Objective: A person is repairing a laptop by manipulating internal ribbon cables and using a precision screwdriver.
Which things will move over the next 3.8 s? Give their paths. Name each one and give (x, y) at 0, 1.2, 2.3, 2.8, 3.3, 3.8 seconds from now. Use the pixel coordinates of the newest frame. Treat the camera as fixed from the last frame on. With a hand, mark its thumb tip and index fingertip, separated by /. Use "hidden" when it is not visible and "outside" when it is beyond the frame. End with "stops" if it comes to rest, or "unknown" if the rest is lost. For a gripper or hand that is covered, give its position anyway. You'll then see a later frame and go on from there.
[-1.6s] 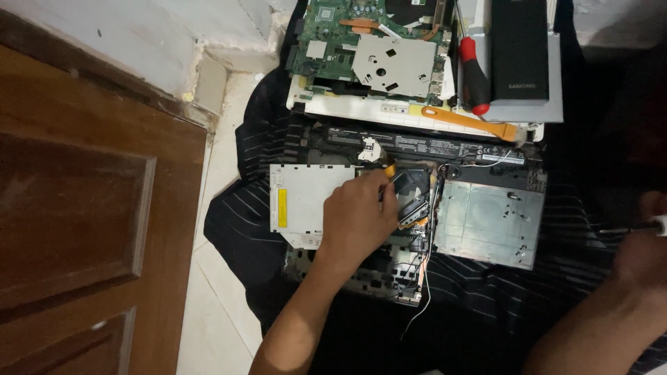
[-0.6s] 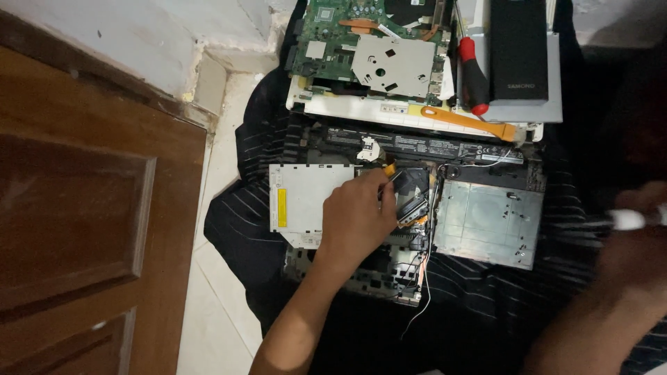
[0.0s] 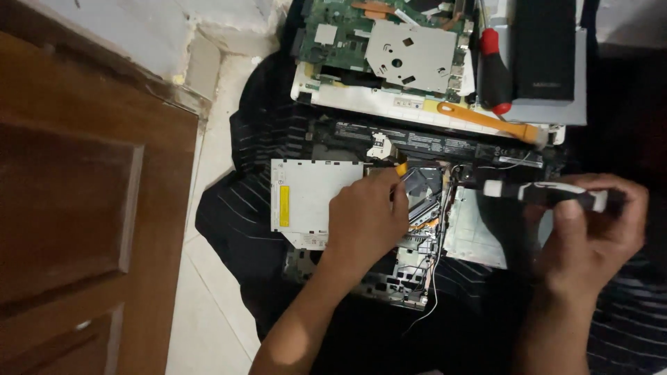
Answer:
black and white precision screwdriver: (542, 194) (483, 185) (465, 167) (472, 161) (479, 162) (478, 159)
right hand: (568, 200)/(588, 186) (493, 193)/(521, 184) (457, 163)/(486, 155) (473, 150)/(497, 148) (481, 151)/(509, 150) (487, 150)/(511, 145)

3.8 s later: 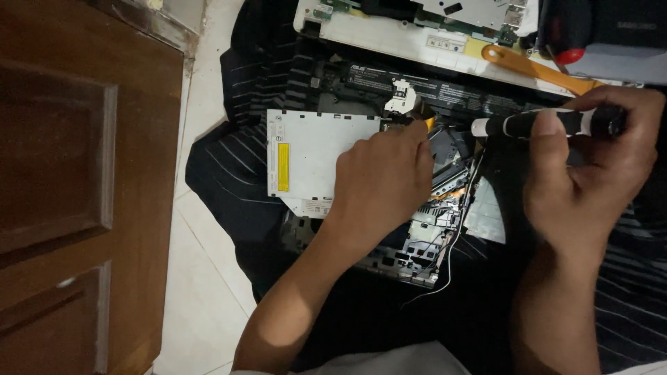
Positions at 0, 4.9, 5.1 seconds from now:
black and white precision screwdriver: (537, 125) outside outside
left hand: (422, 150)/(417, 155) (478, 234)/(492, 229) (520, 244)/(516, 240)
right hand: (554, 113)/(585, 108) outside outside

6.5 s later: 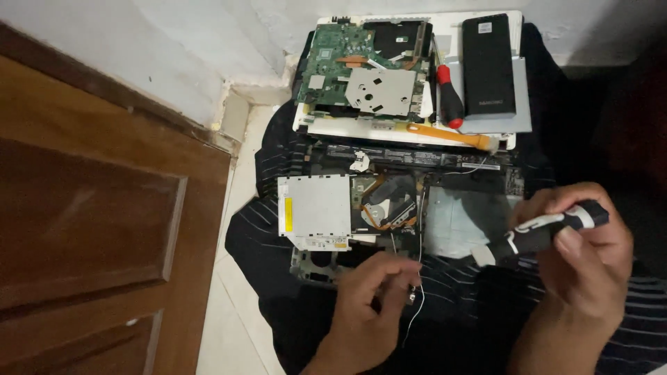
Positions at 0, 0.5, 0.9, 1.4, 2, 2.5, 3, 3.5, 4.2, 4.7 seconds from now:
black and white precision screwdriver: (534, 235) (518, 250) (509, 251) (505, 247) (497, 247) (494, 248) (500, 251) (503, 251) (509, 251) (510, 249)
thin metal rod: (395, 246) (407, 259) (405, 263) (399, 257) (393, 256) (393, 259) (402, 265) stops
left hand: (405, 278)/(421, 268) (427, 292)/(433, 285) (422, 293)/(426, 295) (418, 289)/(421, 282) (416, 285)/(414, 273) (413, 286)/(412, 277) (421, 291)/(419, 282) (424, 294)/(422, 284) stops
right hand: (564, 231)/(551, 213) (546, 246)/(534, 227) (534, 249)/(524, 229) (524, 243)/(520, 226) (514, 243)/(514, 228) (508, 243)/(511, 227) (513, 245)/(515, 230) (520, 244)/(517, 229) (527, 245)/(523, 230) (528, 245)/(524, 229)

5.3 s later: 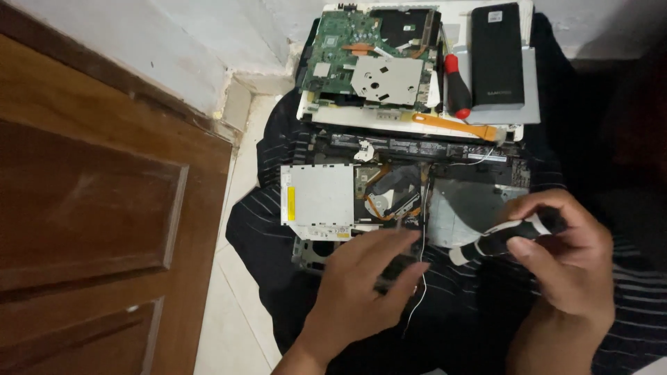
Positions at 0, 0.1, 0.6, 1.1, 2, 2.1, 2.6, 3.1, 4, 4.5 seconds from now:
black and white precision screwdriver: (502, 240) (491, 240) (454, 237) (415, 228) (395, 223) (392, 221) (334, 194) (323, 174) (335, 174) (337, 175)
thin metal rod: (399, 224) (400, 222) (405, 212) (410, 203) (398, 197) (396, 197) (421, 188) (409, 189) (391, 190) (383, 182)
left hand: (424, 269)/(419, 235) (443, 263)/(437, 227) (456, 256)/(451, 234) (427, 255)/(416, 242) (395, 243)/(395, 229) (393, 241)/(393, 229) (350, 207)/(351, 193) (340, 183)/(339, 172) stops
right hand: (512, 235)/(516, 219) (496, 238)/(503, 219) (438, 254)/(455, 233) (444, 207)/(431, 181) (400, 221)/(391, 202) (395, 221)/(387, 207) (435, 193)/(436, 189) (420, 188)/(426, 192) (400, 184)/(406, 185) (395, 183)/(400, 183)

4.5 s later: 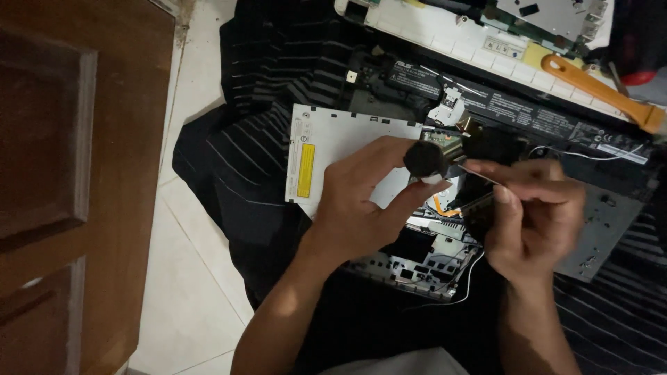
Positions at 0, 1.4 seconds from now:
black and white precision screwdriver: (428, 166) (436, 141)
left hand: (442, 183)/(440, 159) (448, 171)/(442, 142)
right hand: (502, 183)/(516, 189) (490, 184)/(499, 190)

